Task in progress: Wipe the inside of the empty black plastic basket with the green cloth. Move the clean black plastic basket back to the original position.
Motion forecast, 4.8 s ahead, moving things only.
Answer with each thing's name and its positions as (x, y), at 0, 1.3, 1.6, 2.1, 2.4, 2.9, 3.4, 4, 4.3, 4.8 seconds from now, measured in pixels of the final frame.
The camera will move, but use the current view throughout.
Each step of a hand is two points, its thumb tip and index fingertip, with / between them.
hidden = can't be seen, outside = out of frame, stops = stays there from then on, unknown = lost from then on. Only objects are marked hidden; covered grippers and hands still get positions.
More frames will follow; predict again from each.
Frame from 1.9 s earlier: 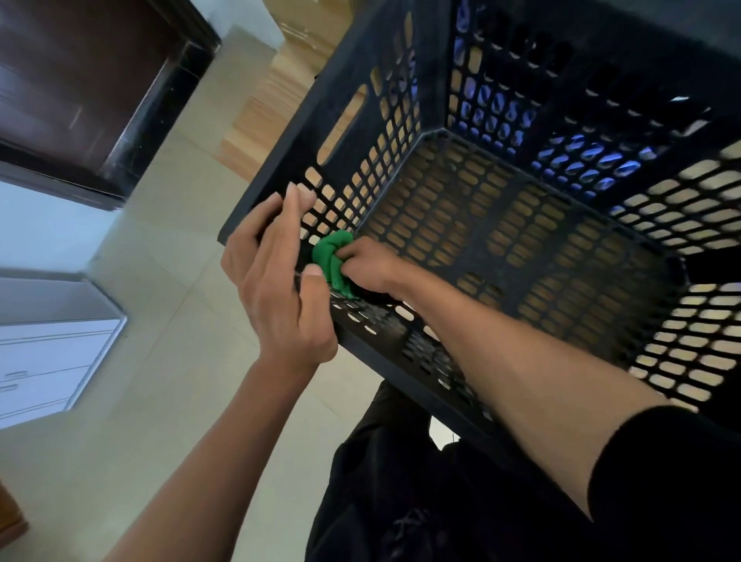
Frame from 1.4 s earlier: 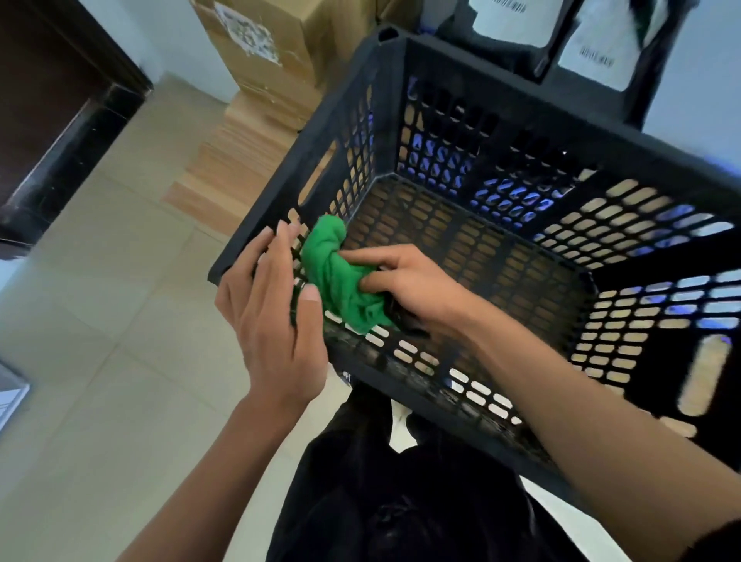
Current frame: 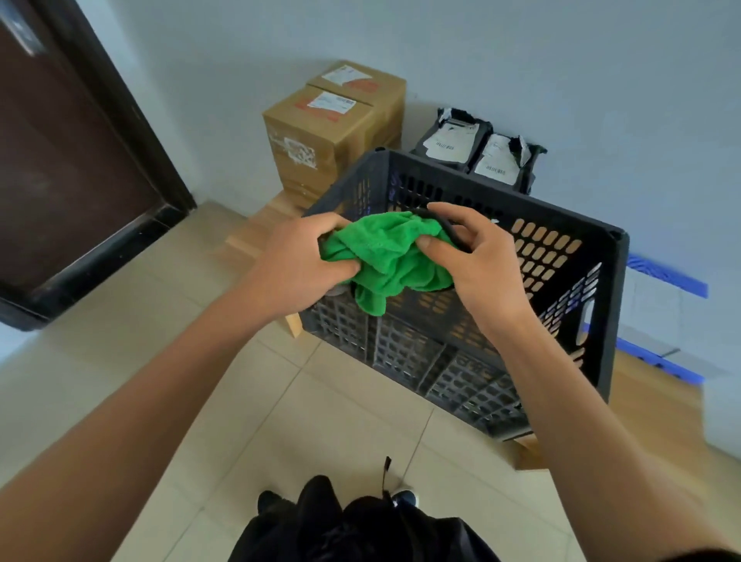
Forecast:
green cloth: (386, 255) (225, 209) (237, 197) (265, 220) (282, 243) (288, 255) (282, 245) stops
left hand: (358, 265)/(363, 239) (169, 179)/(197, 184) (214, 187)/(208, 166) (242, 209)/(250, 185) (260, 226)/(271, 212) (260, 244)/(269, 238) (256, 227)/(269, 226) (244, 222)/(258, 221) (265, 210)/(281, 212) (379, 187)/(399, 179)
right hand: (422, 241)/(428, 209) (225, 213)/(209, 198) (243, 214)/(227, 194) (253, 208)/(264, 188) (273, 233)/(287, 219) (272, 267)/(283, 248) (264, 259)/(277, 242) (252, 294)/(276, 272) (290, 318)/(333, 312) (384, 277)/(438, 320)

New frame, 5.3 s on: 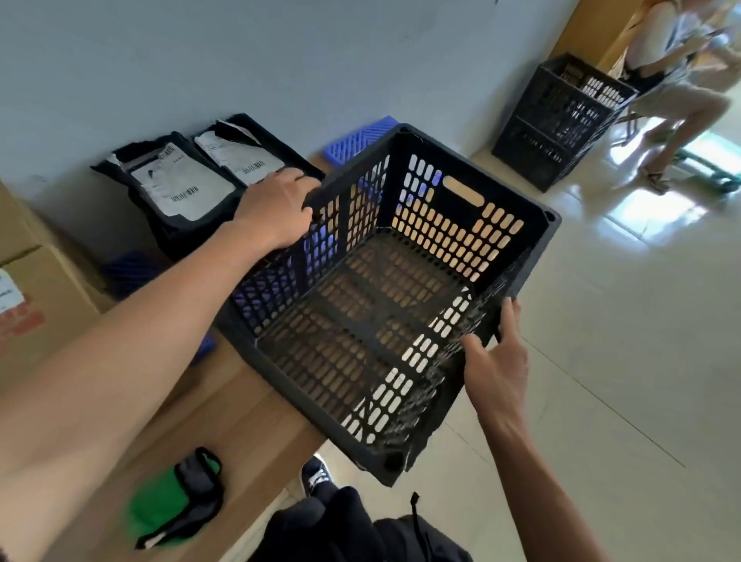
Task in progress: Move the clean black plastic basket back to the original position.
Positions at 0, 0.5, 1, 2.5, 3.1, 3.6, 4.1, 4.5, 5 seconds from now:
black plastic basket: (388, 295) (385, 302) (449, 323) (643, 245) (671, 183) (659, 136) (671, 113) (661, 86) (628, 63)
left hand: (310, 210)/(315, 180) (326, 211)/(345, 175) (420, 226)/(437, 193) (658, 149)/(666, 130) (698, 95)/(703, 77) (667, 58)/(669, 44) (684, 37)/(689, 23) (671, 15)/(674, 3) (627, 2)/outside
right hand: (467, 336)/(504, 293) (486, 326)/(520, 276) (601, 349)/(632, 297) outside outside outside outside outside (709, 12)/outside

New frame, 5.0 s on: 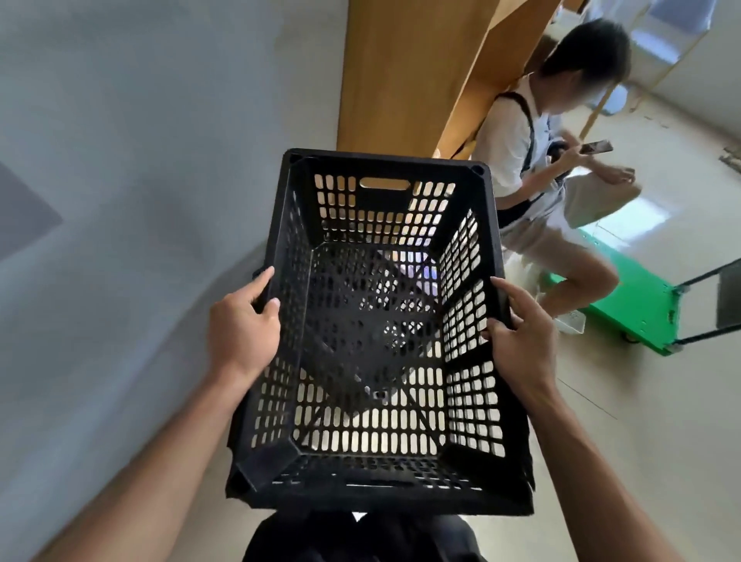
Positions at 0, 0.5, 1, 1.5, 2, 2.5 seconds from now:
black plastic basket: (380, 334) (378, 265) (388, 249) stops
left hand: (273, 300)/(269, 265) (281, 273)/(265, 243) (324, 301)/(297, 277) (327, 298)/(305, 275) (326, 300)/(308, 276) (353, 304)/(321, 289)
right hand: (493, 329)/(493, 279) (457, 233)/(465, 181) (432, 208)/(423, 161) (430, 215)/(417, 176) (428, 211)/(414, 184) (435, 218)/(416, 192)

